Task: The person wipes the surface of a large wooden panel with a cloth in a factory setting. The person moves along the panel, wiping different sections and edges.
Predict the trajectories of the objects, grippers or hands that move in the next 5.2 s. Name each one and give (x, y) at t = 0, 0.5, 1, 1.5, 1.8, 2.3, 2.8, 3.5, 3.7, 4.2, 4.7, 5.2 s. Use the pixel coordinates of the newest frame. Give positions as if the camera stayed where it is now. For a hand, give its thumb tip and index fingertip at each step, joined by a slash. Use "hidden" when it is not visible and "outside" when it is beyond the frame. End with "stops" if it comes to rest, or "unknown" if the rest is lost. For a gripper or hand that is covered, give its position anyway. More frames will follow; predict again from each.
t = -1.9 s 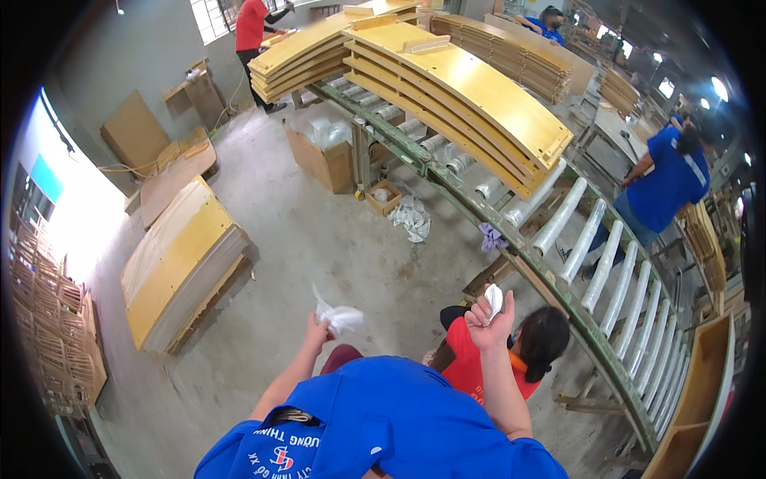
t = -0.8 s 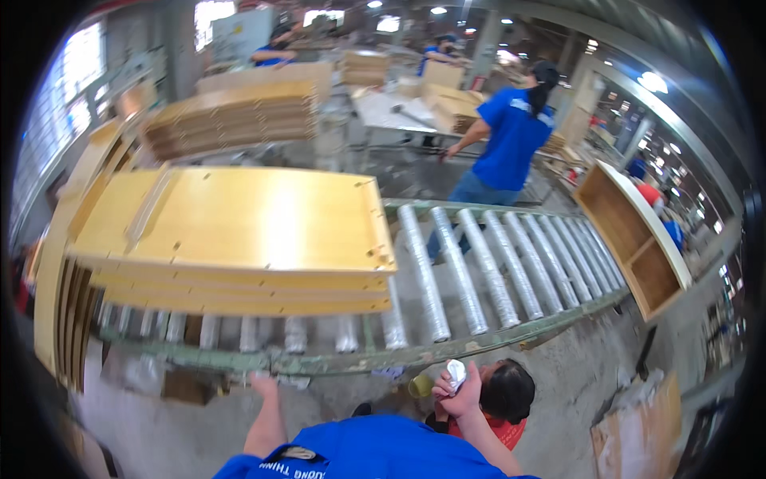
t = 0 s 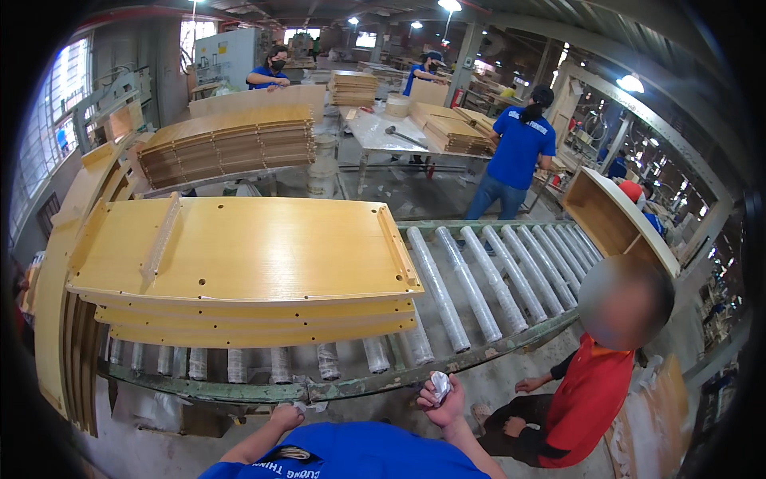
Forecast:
small folded white pad: (439, 386) (415, 398) (380, 401) (362, 419) (358, 424) (361, 422) (365, 424) (358, 421) (363, 423) (362, 424) (363, 430) (359, 430)
left hand: (305, 417)/(298, 413) (291, 424)/(297, 414) (245, 338)/(243, 323) (245, 327)/(243, 304) (247, 326)/(245, 304) (252, 328)/(249, 304) (259, 361)/(256, 344) (157, 323)/(150, 311) (162, 310)/(158, 298) (171, 311)/(163, 299) stops
right hand: (453, 375)/(434, 376) (428, 388)/(407, 387) (398, 388)/(372, 390) (376, 405)/(348, 409) (373, 408)/(347, 413) (381, 407)/(355, 412) (387, 407)/(359, 413) (380, 404)/(354, 411) (384, 407)/(358, 412) (382, 409)/(356, 414) stops

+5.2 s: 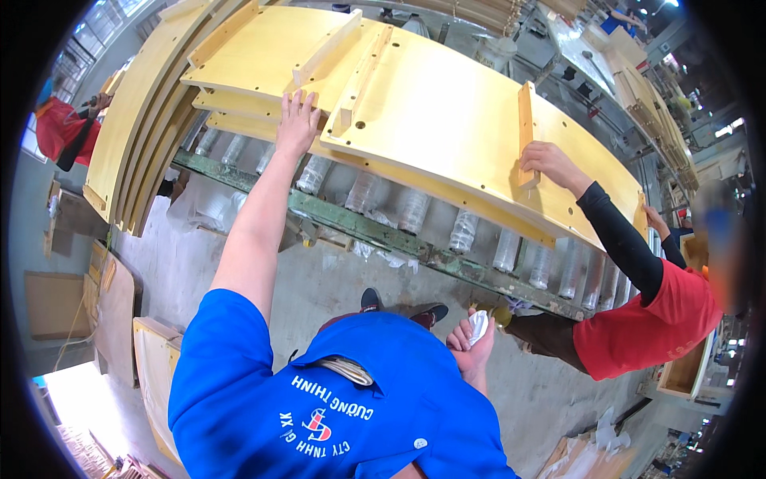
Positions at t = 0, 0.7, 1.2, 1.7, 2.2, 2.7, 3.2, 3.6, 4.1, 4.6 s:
purple cloth: (517, 304) (517, 304) (517, 304) (519, 303) (464, 341) (370, 305) (484, 344) (558, 437) (584, 465) outside
small folded white pad: (476, 327) (476, 322) (484, 342) (497, 446) (502, 407) (500, 346) (494, 284) hidden hidden hidden
left hand: (318, 110)/(312, 91) (316, 113)/(310, 91) (405, 285)/(408, 280) (514, 305)/(504, 301) (458, 326)/(453, 325) (363, 291)/(364, 288) (474, 345)/(472, 340) (575, 410)/(577, 402) (564, 477)/(563, 473) outside
right hand: (493, 317)/(472, 311) (489, 313)/(471, 307) (488, 330)/(478, 325) (496, 444)/(496, 438) (500, 409)/(502, 401) (486, 281)/(485, 280) (488, 367)/(501, 350) (543, 452)/(538, 449) outside outside

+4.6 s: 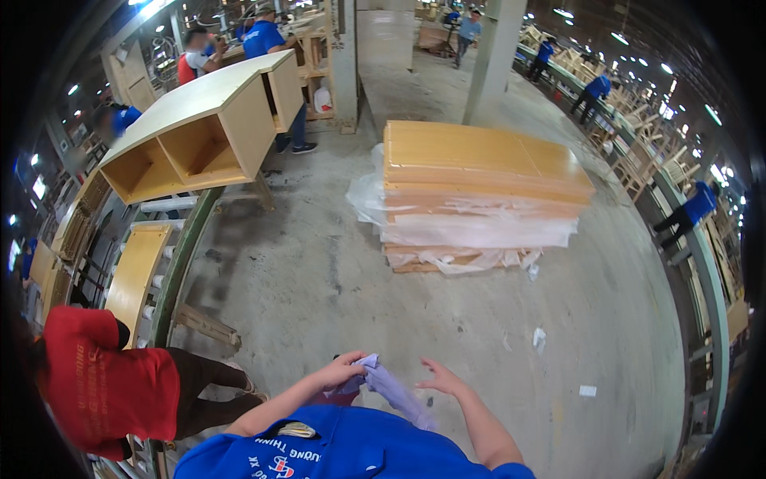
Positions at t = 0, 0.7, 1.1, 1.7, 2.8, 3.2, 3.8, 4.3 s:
purple cloth: (383, 383) (363, 171) (387, 110) (405, 123) (404, 94) (407, 78) (410, 62) (400, 57)
left hand: (367, 373)/(373, 365) (304, 196)/(307, 196) (297, 143)/(299, 143) (349, 93)/(350, 95) (362, 81)/(361, 84) (378, 78)/(378, 80) (356, 62)/(355, 64) (361, 65)/(360, 67)
right hand: (417, 383)/(422, 356) (386, 179)/(383, 179) (400, 116)/(400, 118) (421, 135)/(430, 140) (405, 106)/(407, 113) (404, 101)/(407, 107) (413, 70)/(416, 74) (404, 64)/(407, 66)

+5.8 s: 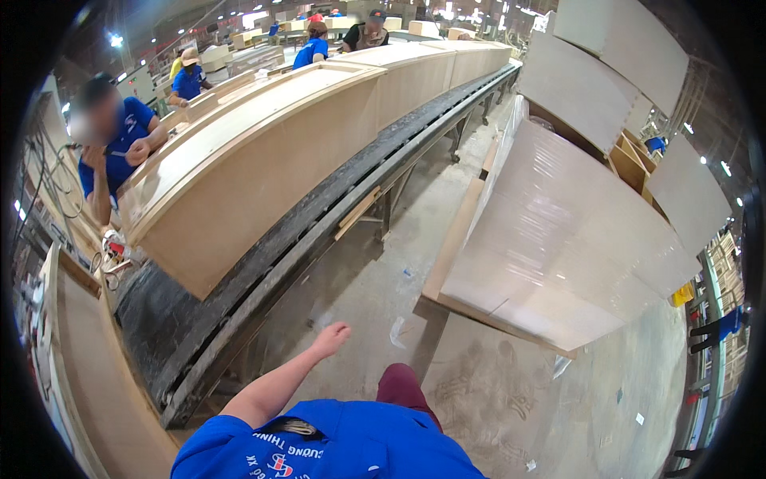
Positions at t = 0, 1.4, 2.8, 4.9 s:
purple cloth: hidden (452, 121) (492, 120) (494, 48)
left hand: (351, 331)/(351, 331) (437, 112)/(437, 113) (475, 83)/(474, 83) (478, 47)/(478, 47)
right hand: (446, 426)/(453, 422) (470, 122)/(466, 124) (497, 116)/(498, 119) (497, 44)/(495, 44)

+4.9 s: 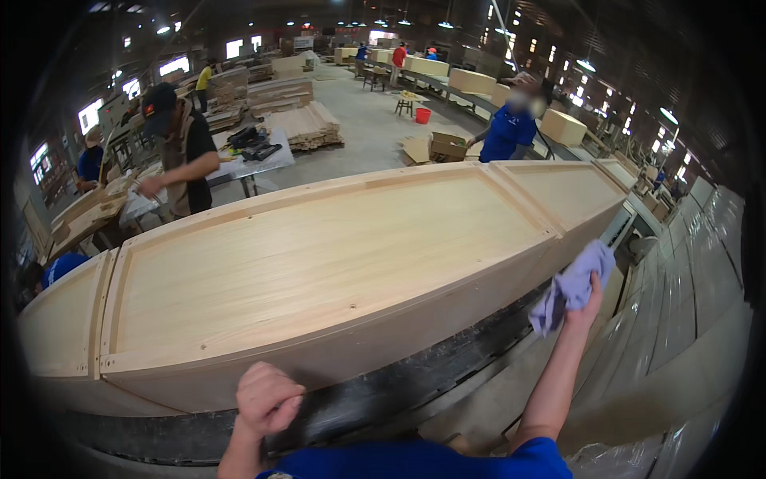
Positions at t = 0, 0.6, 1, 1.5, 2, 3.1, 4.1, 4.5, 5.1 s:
purple cloth: (572, 286) (567, 193) (561, 177) (536, 153) (540, 155) hidden hidden hidden hidden
left hand: (305, 394)/(303, 391) (325, 293)/(323, 297) (306, 286)/(302, 288) (308, 284)/(305, 286) (310, 287)/(309, 288) (298, 277)/(286, 271) (290, 274)/(280, 269) (313, 274)/(309, 268) (353, 267)/(348, 276)
right hand: (595, 273)/(587, 261) (582, 176)/(579, 173) (578, 160)/(572, 159) (554, 136)/(548, 137) (559, 133)/(552, 136) (503, 222)/(501, 207) (505, 220)/(502, 209) (514, 219)/(511, 208) (514, 209)/(516, 194)

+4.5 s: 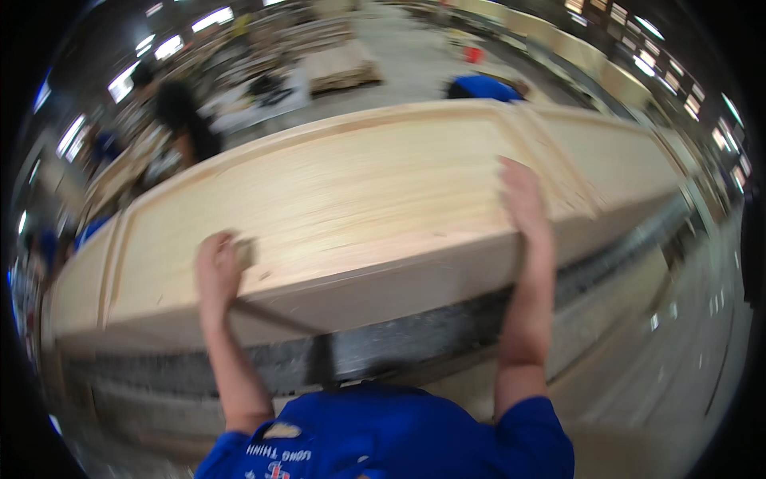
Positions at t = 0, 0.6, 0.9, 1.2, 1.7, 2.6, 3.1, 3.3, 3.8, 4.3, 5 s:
purple cloth: hidden hidden hidden hidden hidden hidden hidden hidden hidden (613, 90) (636, 111)
left hand: (229, 244)/(231, 236) (257, 239)/(258, 248) (250, 229)/(254, 239) (236, 232)/(235, 240) (233, 237)/(233, 239) (390, 207)/(391, 200) (494, 193)/(502, 188) (478, 206)/(483, 199) (488, 202)/(494, 197) (503, 209)/(513, 200) (535, 210)/(540, 204)
right hand: (503, 177)/(502, 161) (512, 163)/(517, 143) (516, 170)/(518, 151) (574, 157)/(555, 147) (601, 139)/(587, 128) (644, 151)/(631, 146) (623, 121)/(612, 120) (617, 109)/(607, 109) (613, 107)/(606, 107) (605, 104)/(605, 103) (639, 107)/(637, 106)

